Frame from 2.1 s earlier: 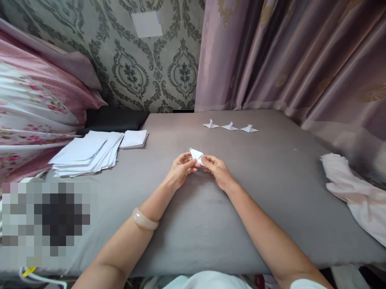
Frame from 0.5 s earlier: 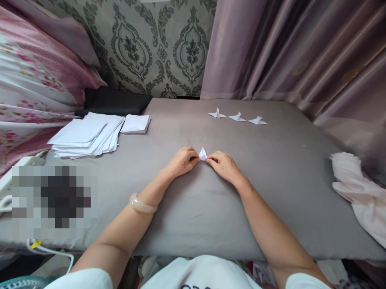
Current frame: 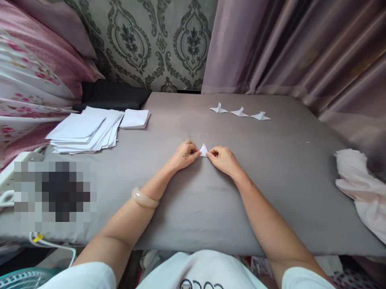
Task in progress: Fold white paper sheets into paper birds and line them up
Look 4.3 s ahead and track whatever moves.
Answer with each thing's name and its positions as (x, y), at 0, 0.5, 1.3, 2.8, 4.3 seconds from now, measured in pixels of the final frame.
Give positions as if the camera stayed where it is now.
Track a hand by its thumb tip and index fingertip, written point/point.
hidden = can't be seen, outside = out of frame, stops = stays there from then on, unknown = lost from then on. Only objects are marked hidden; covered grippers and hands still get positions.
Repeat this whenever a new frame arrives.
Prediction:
left hand: (200, 153)/(198, 156) (200, 154)/(197, 157) (202, 153)/(205, 153) (190, 153)/(200, 154) (201, 157)/(200, 149)
right hand: (208, 154)/(209, 157) (208, 154)/(209, 158) (208, 154)/(211, 157) (205, 153)/(202, 152) (214, 156)/(206, 150)

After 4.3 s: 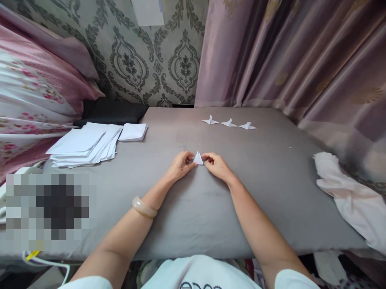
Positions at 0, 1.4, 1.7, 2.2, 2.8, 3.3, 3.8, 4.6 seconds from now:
left hand: (196, 164)/(194, 157) (196, 163)/(195, 166) (194, 162)/(195, 164) (198, 161)/(195, 165) (198, 160)/(197, 165) (199, 160)/(195, 166) (199, 160)/(198, 161) (199, 160)/(200, 161)
right hand: (208, 163)/(200, 157) (202, 164)/(201, 165) (202, 163)/(200, 164) (207, 160)/(203, 158) (204, 161)/(200, 160) (198, 155)/(198, 160) (200, 156)/(199, 160) (200, 159)/(201, 162)

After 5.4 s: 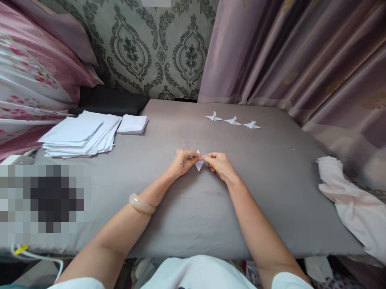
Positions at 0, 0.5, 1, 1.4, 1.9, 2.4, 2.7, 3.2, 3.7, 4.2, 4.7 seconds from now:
white folded paper bird: (200, 161) (200, 160) (199, 162) (199, 162) (194, 154) (195, 155) (196, 152) (196, 154) (199, 160) stops
left hand: (202, 158)/(202, 159) (202, 159)/(202, 161) (201, 158)/(202, 160) (201, 158)/(201, 160) (193, 154)/(191, 152) (184, 153)/(187, 152) (192, 156)/(193, 159) (193, 159)/(195, 146) (197, 158)/(198, 157) stops

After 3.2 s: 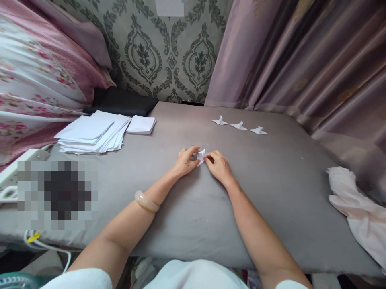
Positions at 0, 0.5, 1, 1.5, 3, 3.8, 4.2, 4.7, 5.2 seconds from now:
left hand: (198, 161)/(201, 149) (202, 161)/(203, 160) (203, 161)/(203, 161) (203, 160)/(205, 161) (204, 160)/(205, 161) (204, 161)/(206, 162) (203, 161)/(206, 163) (205, 161)/(208, 163) (196, 152)/(199, 153)
right hand: (206, 158)/(204, 158) (211, 163)/(207, 160) (210, 162)/(207, 160) (206, 161)/(205, 161) (204, 158)/(207, 162) (208, 160)/(210, 163) (208, 160)/(212, 163) (209, 161)/(211, 162) (214, 154)/(212, 156)

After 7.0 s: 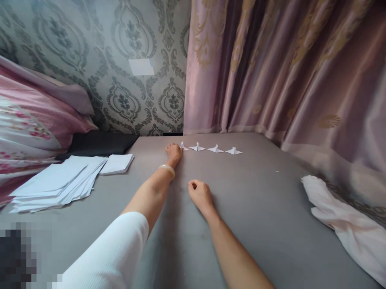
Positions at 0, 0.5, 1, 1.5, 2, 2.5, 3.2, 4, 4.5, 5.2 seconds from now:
small white paper sheet: (117, 163) (117, 163) (117, 163) (117, 163) (117, 163) (117, 163) (114, 161) (109, 154) (173, 190) (171, 190)
left hand: (182, 148)/(179, 150) (183, 148)/(179, 151) (153, 152)/(153, 155) (107, 163)/(104, 162) (127, 167)/(121, 160) (129, 166)/(125, 164) (119, 163)/(123, 165) (92, 158)/(98, 155) (169, 181)/(170, 186) (169, 184)/(171, 188)
right hand: (190, 183)/(186, 187) (191, 184)/(187, 186) (191, 184)/(187, 186) (190, 186)/(187, 187) (189, 187)/(188, 188) (188, 187)/(187, 189) (188, 187)/(186, 189) (188, 187)/(185, 189) (194, 177)/(187, 185) (181, 188)/(183, 191)

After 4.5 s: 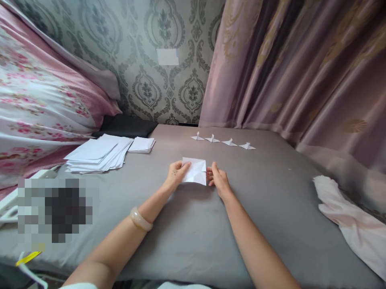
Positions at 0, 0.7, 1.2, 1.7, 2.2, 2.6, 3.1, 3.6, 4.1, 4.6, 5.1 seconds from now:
left hand: (192, 163)/(191, 168) (191, 165)/(191, 170) (189, 164)/(190, 167) (189, 165)/(189, 168) (192, 175)/(190, 173) (188, 174)/(186, 177) (187, 175)/(183, 177) (186, 175)/(183, 175) (180, 176)/(185, 176) (192, 176)/(193, 176) (190, 175)/(191, 174)
right hand: (212, 163)/(204, 170) (201, 170)/(201, 174) (203, 168)/(203, 173) (208, 172)/(203, 161) (200, 179)/(199, 180) (203, 175)/(205, 179) (203, 176)/(207, 179) (205, 176)/(206, 172) (202, 179)/(193, 178) stops

